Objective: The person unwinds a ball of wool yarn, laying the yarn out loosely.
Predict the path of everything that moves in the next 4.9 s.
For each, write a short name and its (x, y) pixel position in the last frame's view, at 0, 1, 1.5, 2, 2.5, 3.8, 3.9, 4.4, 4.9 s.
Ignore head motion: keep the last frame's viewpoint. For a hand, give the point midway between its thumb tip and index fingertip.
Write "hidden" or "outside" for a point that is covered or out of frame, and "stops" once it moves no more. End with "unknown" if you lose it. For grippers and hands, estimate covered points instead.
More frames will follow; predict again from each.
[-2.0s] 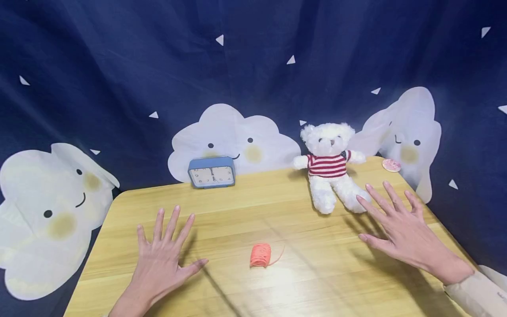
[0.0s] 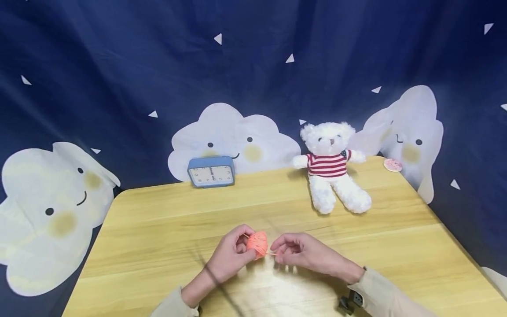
orange ball of yarn: (257, 244) (228, 243) (209, 243) (206, 241) (199, 238) (212, 234) (216, 235) (219, 237) (216, 239)
left hand: (256, 249) (237, 246) (220, 241) (215, 238) (208, 235) (224, 227) (227, 232) (229, 236) (227, 231)
right hand: (274, 258) (310, 246) (335, 241) (352, 242) (361, 240) (288, 245) (298, 243) (336, 227) (364, 224)

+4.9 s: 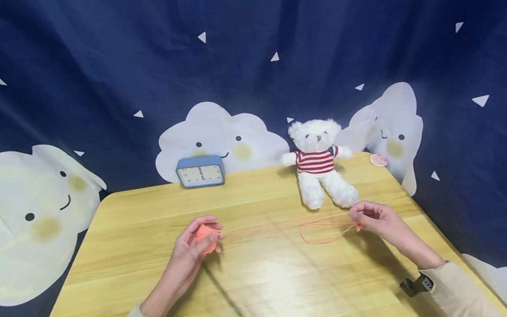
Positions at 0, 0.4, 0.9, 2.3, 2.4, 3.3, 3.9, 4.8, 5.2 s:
orange ball of yarn: (206, 239) (210, 236) (210, 231) (230, 232) (229, 232) (217, 229) (216, 228) (218, 226) (219, 225)
left hand: (216, 229) (216, 230) (212, 227) (226, 234) (225, 234) (214, 230) (211, 228) (213, 227) (214, 225)
right hand: (351, 218) (357, 219) (354, 223) (255, 238) (261, 236) (333, 211) (356, 215) (336, 214) (286, 225)

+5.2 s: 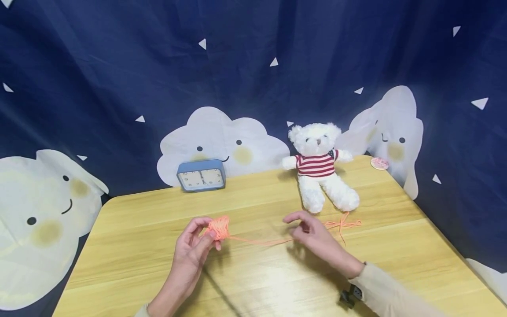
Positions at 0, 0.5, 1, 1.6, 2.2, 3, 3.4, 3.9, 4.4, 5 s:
orange ball of yarn: (219, 228) (219, 227) (217, 229) (216, 230) (211, 229) (214, 229) (221, 229) (225, 229) (227, 227) (229, 228)
right hand: (286, 228) (257, 248) (283, 243) (330, 218) (357, 214) (358, 222) (356, 223) (337, 214) (276, 229) (273, 240)

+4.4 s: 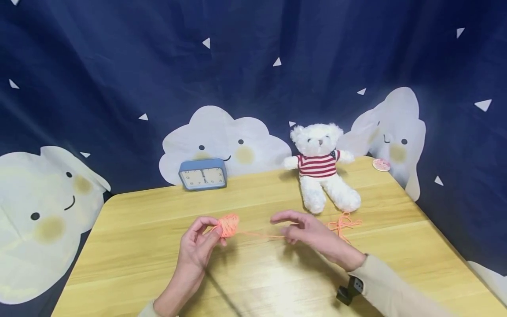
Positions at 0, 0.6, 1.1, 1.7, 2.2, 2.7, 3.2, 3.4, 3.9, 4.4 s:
orange ball of yarn: (228, 225) (230, 227) (233, 235) (218, 244) (212, 236) (209, 234) (206, 233) (208, 237) (210, 234) (224, 231)
left hand: (221, 229) (221, 230) (222, 234) (225, 234) (218, 233) (213, 229) (211, 232) (214, 233) (212, 229) (223, 230)
right hand: (277, 228) (274, 239) (302, 218) (313, 207) (344, 204) (363, 209) (356, 215) (358, 218) stops

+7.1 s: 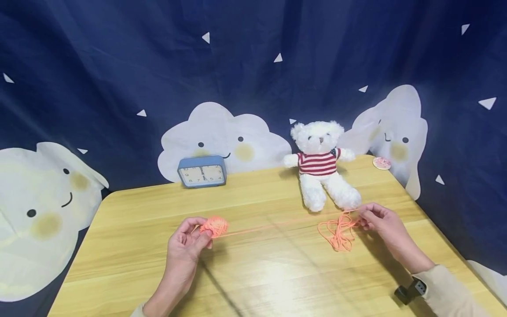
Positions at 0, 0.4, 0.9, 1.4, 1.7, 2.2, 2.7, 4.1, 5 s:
orange ball of yarn: (214, 227) (207, 228) (204, 228) (207, 225) (209, 224) (215, 223) (215, 226) (206, 230) (200, 227)
left hand: (209, 229) (203, 223) (203, 226) (206, 224) (204, 224) (209, 224) (209, 226) (213, 227) (198, 226)
right hand: (357, 213) (360, 218) (361, 219) (357, 213) (326, 216) (268, 237) (276, 250) (339, 206) (350, 212)

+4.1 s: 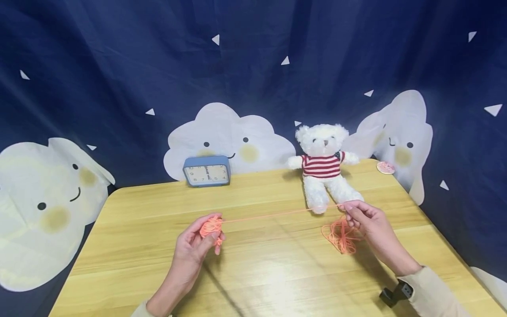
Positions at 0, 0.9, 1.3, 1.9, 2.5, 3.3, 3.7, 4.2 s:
orange ball of yarn: (211, 228) (205, 225) (200, 223) (212, 223) (222, 224) (224, 225) (225, 225) (219, 230)
left hand: (217, 225) (203, 223) (195, 221) (207, 224) (218, 225) stops
right hand: (342, 208) (353, 214) (355, 219) (355, 222) (356, 217) (274, 240) (272, 254) (297, 237)

